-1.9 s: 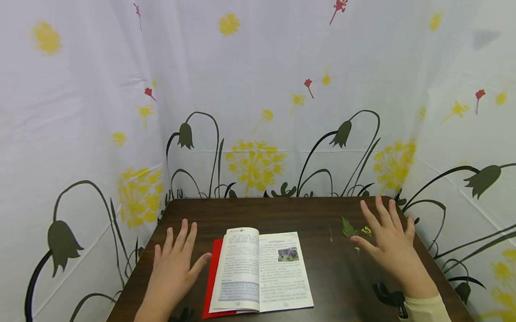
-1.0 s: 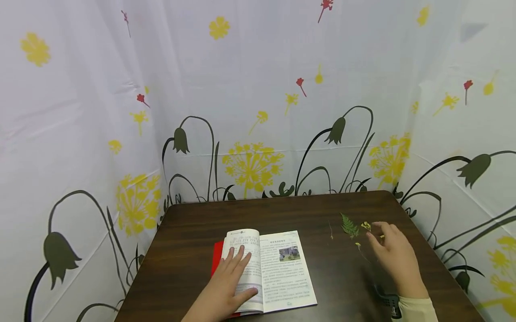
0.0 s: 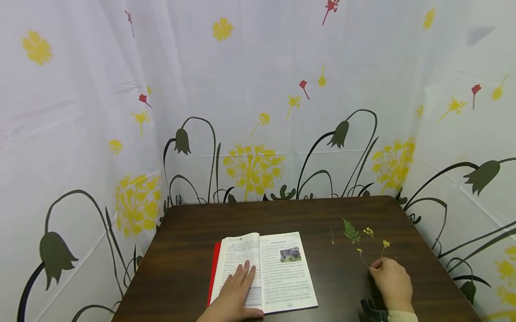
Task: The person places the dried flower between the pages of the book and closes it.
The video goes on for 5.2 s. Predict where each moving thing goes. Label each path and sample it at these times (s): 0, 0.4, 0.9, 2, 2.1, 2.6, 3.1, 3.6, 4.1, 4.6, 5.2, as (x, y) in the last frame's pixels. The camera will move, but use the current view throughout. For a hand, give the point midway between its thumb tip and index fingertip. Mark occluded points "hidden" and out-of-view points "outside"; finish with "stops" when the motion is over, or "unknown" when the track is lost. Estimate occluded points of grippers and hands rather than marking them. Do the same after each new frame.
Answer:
small dried yellow flower: (361, 254) (364, 254) (353, 245) (272, 257) (274, 256) (266, 255) stops
left hand: (250, 288) (249, 283) (250, 283) (251, 282) (251, 281) (252, 269) (260, 270) (260, 271) (259, 271) (253, 263) (254, 262)
right hand: (358, 268) (359, 272) (346, 257) (264, 266) (263, 267) (260, 273) (260, 274) (295, 276) (294, 275) (290, 262) (279, 267)

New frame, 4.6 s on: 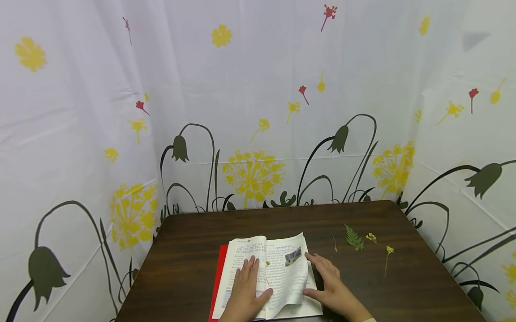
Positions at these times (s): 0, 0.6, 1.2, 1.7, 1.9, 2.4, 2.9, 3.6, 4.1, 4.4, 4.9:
left hand: (255, 272) (256, 272) (255, 272) (248, 268) (240, 266) (218, 260) (251, 275) (269, 287) (264, 284) stops
right hand: (294, 270) (283, 276) (265, 292) (262, 293) (261, 297) (258, 303) (255, 304) (256, 308) (257, 307) (259, 306) (276, 288)

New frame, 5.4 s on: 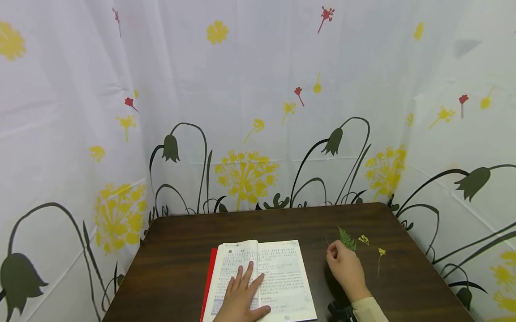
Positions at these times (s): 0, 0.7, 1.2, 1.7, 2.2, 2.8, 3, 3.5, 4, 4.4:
thin dried stem with tiny bud: (327, 241) (327, 241) (328, 244) (326, 240) (325, 241) (328, 243) (329, 242) (328, 245) (313, 254) (283, 263)
right hand: (314, 251) (320, 251) (320, 252) (320, 253) (320, 253) (321, 253) (321, 252) (319, 257) (304, 264) (276, 277)

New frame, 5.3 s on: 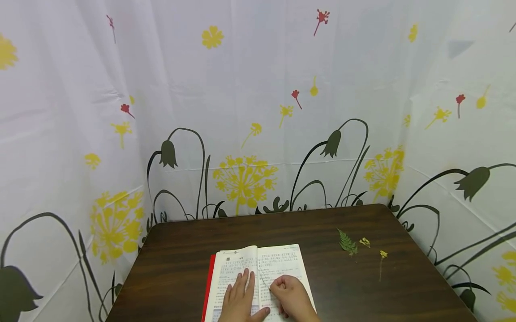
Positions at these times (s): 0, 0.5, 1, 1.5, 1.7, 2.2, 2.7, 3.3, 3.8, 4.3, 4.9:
left hand: (252, 288) (252, 288) (252, 288) (258, 290) (258, 291) (258, 294) (257, 297) (253, 288) stops
right hand: (261, 287) (263, 286) (257, 291) (269, 290) (285, 285) (292, 289) (292, 294) stops

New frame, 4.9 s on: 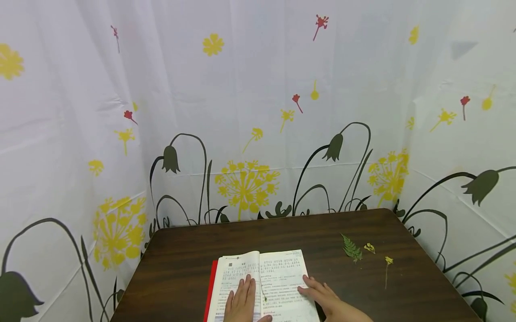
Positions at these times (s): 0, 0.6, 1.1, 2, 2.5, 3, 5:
right hand: (292, 305) (291, 302) (292, 293) (293, 290) (288, 292) (273, 288) (256, 321)

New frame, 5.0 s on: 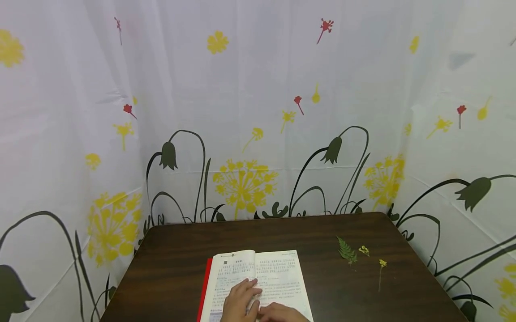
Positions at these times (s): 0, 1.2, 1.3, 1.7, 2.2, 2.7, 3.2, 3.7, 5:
green fern leaf: (347, 250) (347, 250) (347, 250) (347, 250) (344, 251) (344, 250) (343, 249) (342, 245) (303, 259)
right hand: (251, 321) (347, 253) (346, 256) (340, 258) (338, 262) (336, 261) (337, 259) (337, 257) (294, 276)

